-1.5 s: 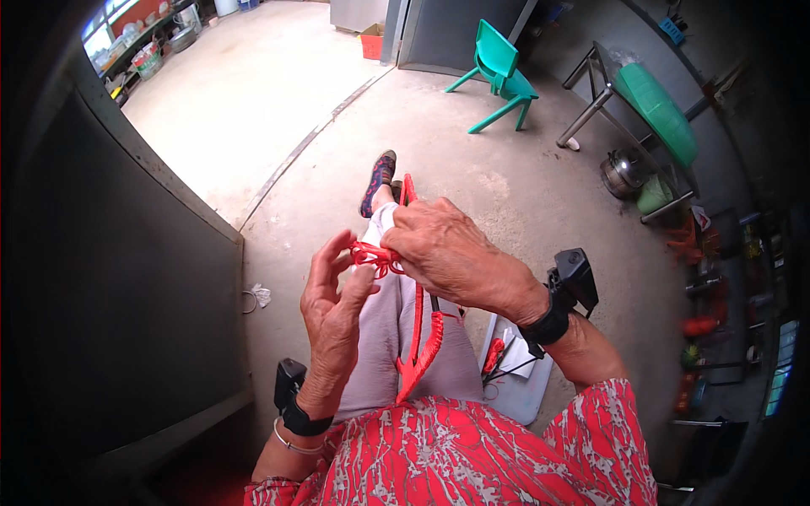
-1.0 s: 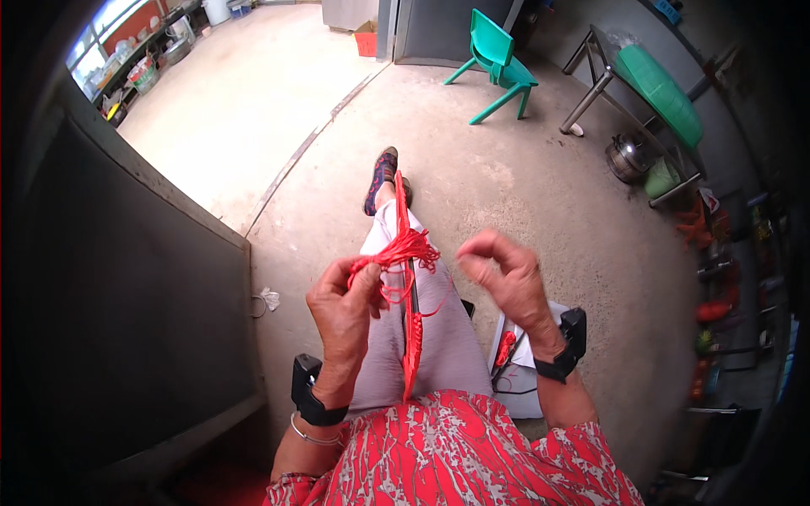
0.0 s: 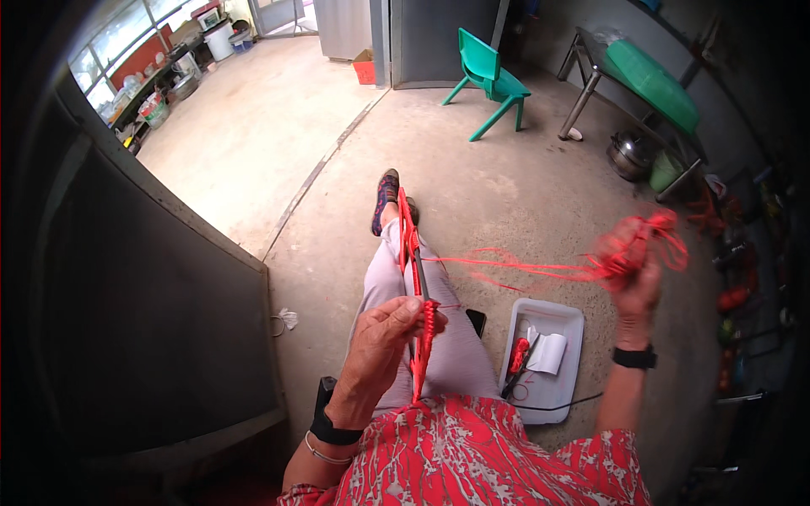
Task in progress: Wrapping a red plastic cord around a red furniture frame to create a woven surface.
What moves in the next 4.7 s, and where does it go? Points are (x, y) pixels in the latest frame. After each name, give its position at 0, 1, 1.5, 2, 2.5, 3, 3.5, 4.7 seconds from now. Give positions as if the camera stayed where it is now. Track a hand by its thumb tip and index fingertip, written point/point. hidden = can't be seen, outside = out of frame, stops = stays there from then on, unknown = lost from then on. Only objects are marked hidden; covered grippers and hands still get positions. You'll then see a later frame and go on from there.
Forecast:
bundle of red plastic cord: (629, 248) (449, 295) (671, 352) (472, 288) (480, 246) (408, 284) (519, 223) (390, 299)
red cord-wrapped frame: (421, 293) (433, 284) (419, 292) (421, 287) (406, 291) (392, 257) (407, 287) (379, 260)
left hand: (413, 304)/(430, 309) (397, 310)/(417, 314) (414, 309)/(430, 316) (418, 307)/(436, 311) (434, 322)/(446, 309) (444, 321)/(449, 304) (418, 293)/(419, 297) (378, 305)/(382, 305)
right hand: (643, 231)/(633, 229) (435, 305)/(434, 309) (662, 348)/(659, 355) (476, 300)/(456, 303) (471, 264)/(490, 291) (402, 322)/(407, 332) (502, 242)/(500, 255) (410, 317)/(412, 309)

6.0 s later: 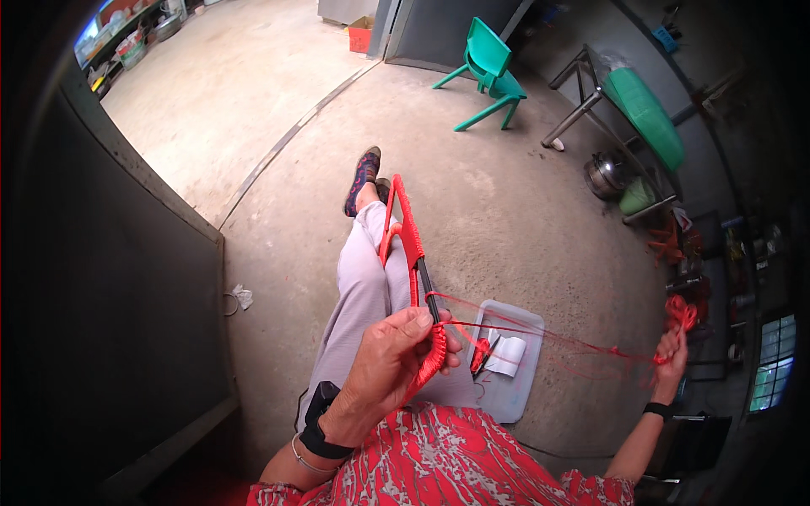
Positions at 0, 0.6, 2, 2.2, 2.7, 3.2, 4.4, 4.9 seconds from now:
bundle of red plastic cord: (678, 319) (511, 318) (453, 315) (499, 303) (548, 277) (605, 289) (551, 275) (399, 247)
red cord-wrapped frame: (421, 286) (390, 293) (413, 283) (424, 280) (423, 279) (430, 280) (398, 296) (398, 296)
left hand: (423, 313)/(445, 321) (393, 309)/(415, 318) (414, 318)/(432, 330) (425, 322)/(443, 332) (436, 337)/(445, 334) (459, 355)/(452, 319) (369, 302)/(372, 291) (389, 258)/(381, 233)
right hand: (681, 330)/(677, 331) (523, 324)/(507, 313) (454, 326)/(448, 343) (496, 316)/(488, 337) (545, 309)/(533, 335) (616, 320)/(599, 344) (548, 289)/(542, 295) (409, 253)/(420, 238)

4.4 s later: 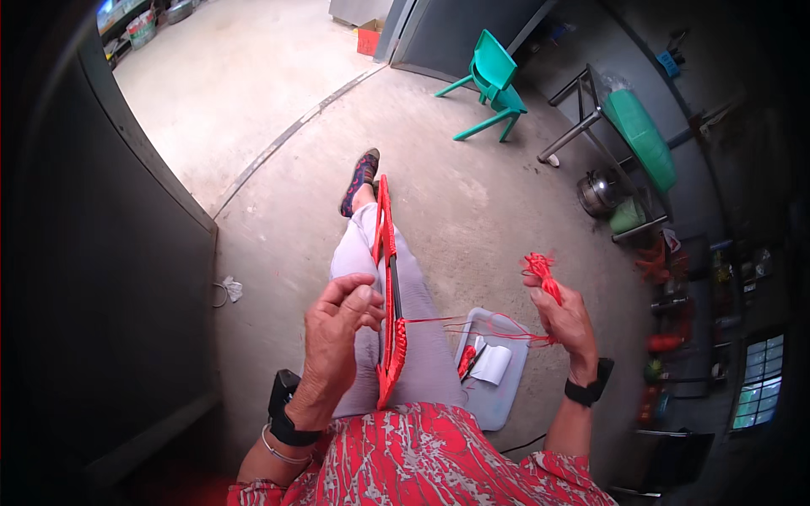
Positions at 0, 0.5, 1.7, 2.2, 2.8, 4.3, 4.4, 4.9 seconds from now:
bundle of red plastic cord: (544, 278) (405, 238) (490, 283) (620, 407) (423, 317) (662, 214) (658, 216) (552, 241)
red cord-wrapped frame: (391, 291) (391, 291) (391, 291) (393, 283) (389, 282) (406, 300) (413, 308) (405, 285)
left hand: (370, 292)/(372, 282) (394, 248)/(387, 224) (389, 310)/(401, 304) (400, 304)/(421, 311) (394, 303)/(418, 310) (443, 297)/(434, 284) (439, 289)/(434, 283) (417, 287)/(418, 295)
right hand: (541, 291)/(535, 298) (414, 244)/(425, 230) (510, 286)/(511, 276) (622, 399)/(618, 405) (431, 327)/(433, 352) (666, 229)/(639, 216) (670, 223)/(649, 217) (561, 247)/(554, 248)

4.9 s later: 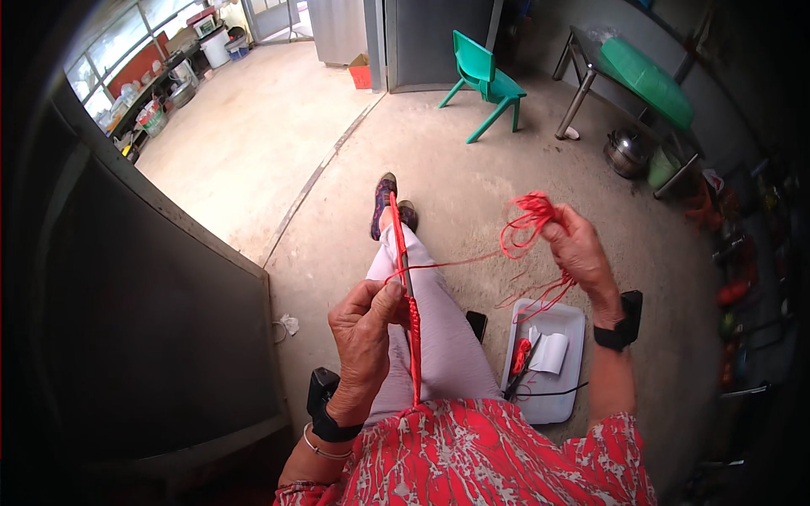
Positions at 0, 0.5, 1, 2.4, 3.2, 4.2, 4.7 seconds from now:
bundle of red plastic cord: (537, 218) (408, 323) (376, 292) (501, 278) (552, 353) (430, 274) (529, 260)
red cord-wrapped frame: (409, 291) (409, 291) (409, 291) (401, 280) (390, 280) (408, 284) (418, 279)
left hand: (393, 287)/(399, 294) (362, 294)/(367, 295) (355, 289)/(355, 294) (393, 317)/(412, 326) (379, 312)/(398, 321) (402, 305)/(421, 314) (417, 303)/(438, 312)
right hand: (544, 221)/(545, 224) (422, 323)/(422, 318) (408, 292)/(410, 279) (500, 290)/(492, 291) (546, 356)/(550, 365) (427, 290)/(420, 298) (518, 288)/(523, 313)

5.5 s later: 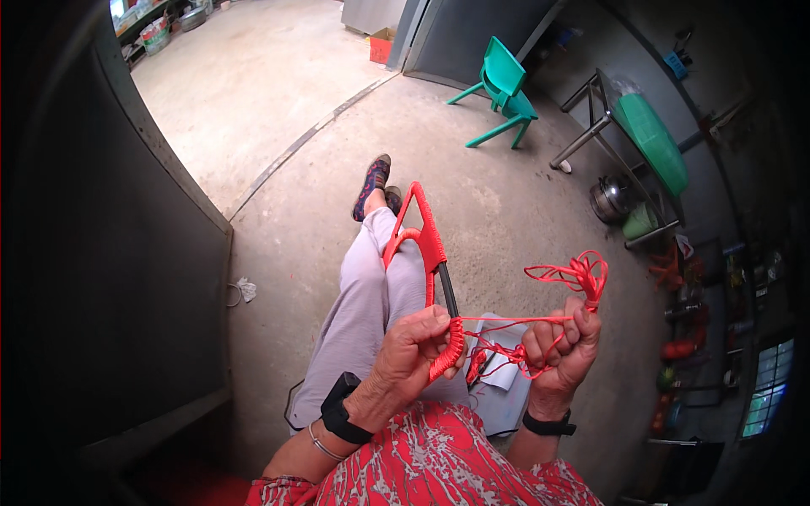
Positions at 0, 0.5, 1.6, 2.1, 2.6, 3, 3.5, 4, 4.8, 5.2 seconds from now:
bundle of red plastic cord: (586, 288) (575, 287) (583, 297) (589, 309) (597, 305) (529, 294) (422, 277) (395, 216) (406, 277) (410, 281)
red cord-wrapped frame: (437, 278) (432, 278) (464, 286) (477, 288) (467, 284) (415, 283) (418, 311) (418, 311) (430, 310) (427, 310)
left hand: (441, 314)/(446, 327) (445, 324)/(465, 327) (479, 354)/(492, 333) (510, 328)/(513, 338) (501, 318)/(500, 333) (413, 299)/(428, 300) (413, 264)/(417, 241) (372, 208)/(372, 195) (399, 305)/(405, 297) (398, 308)/(404, 300)
right hand: (582, 308)/(577, 337) (574, 301)/(570, 329) (591, 302)/(588, 328) (597, 311)/(593, 333) (598, 312)/(595, 337) (533, 285)/(536, 283) (427, 264)/(423, 253) (428, 292)/(423, 286) (409, 318)/(419, 292) (415, 326)/(428, 299)

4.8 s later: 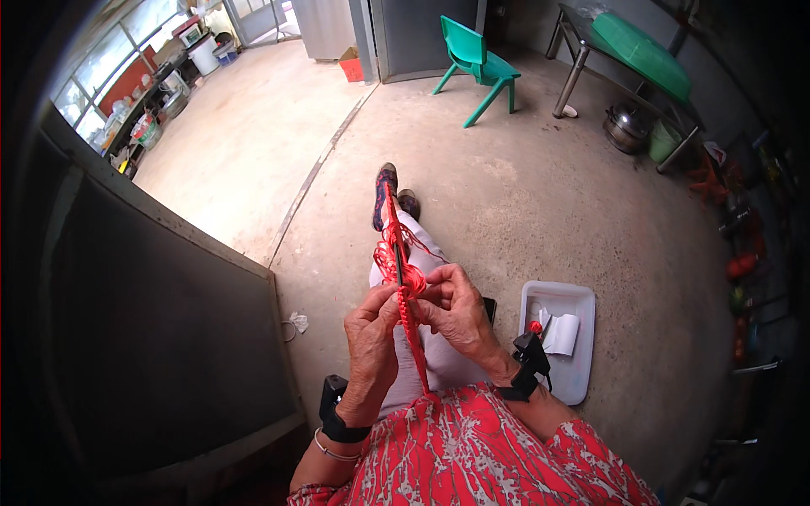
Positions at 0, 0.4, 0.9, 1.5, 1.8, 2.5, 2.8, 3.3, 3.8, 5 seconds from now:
bundle of red plastic cord: (400, 268) (403, 271) (423, 280) (637, 261) (685, 314) (507, 291) (565, 323) (572, 217) (472, 184) (447, 317)
red cord-wrapped frame: (402, 291) (403, 291) (398, 285) (411, 280) (400, 281) (395, 274) (416, 274) (412, 275) (409, 210) (384, 282)
left hand: (397, 294)/(405, 287) (397, 298)/(406, 289) (387, 293)/(400, 288) (401, 281)/(429, 288) (390, 280)/(411, 288) (378, 289)/(402, 294) (399, 276)/(430, 290) (402, 277)/(424, 293) (419, 282)/(436, 282) (348, 282)/(360, 293)
right hand: (412, 305)/(422, 279) (419, 312)/(421, 282) (445, 290)/(435, 274) (646, 262)/(635, 277) (674, 305)/(678, 302) (489, 306)/(499, 331) (554, 369)/(558, 377) (562, 228)/(560, 275) (453, 237)/(441, 282) (459, 321)/(449, 305)

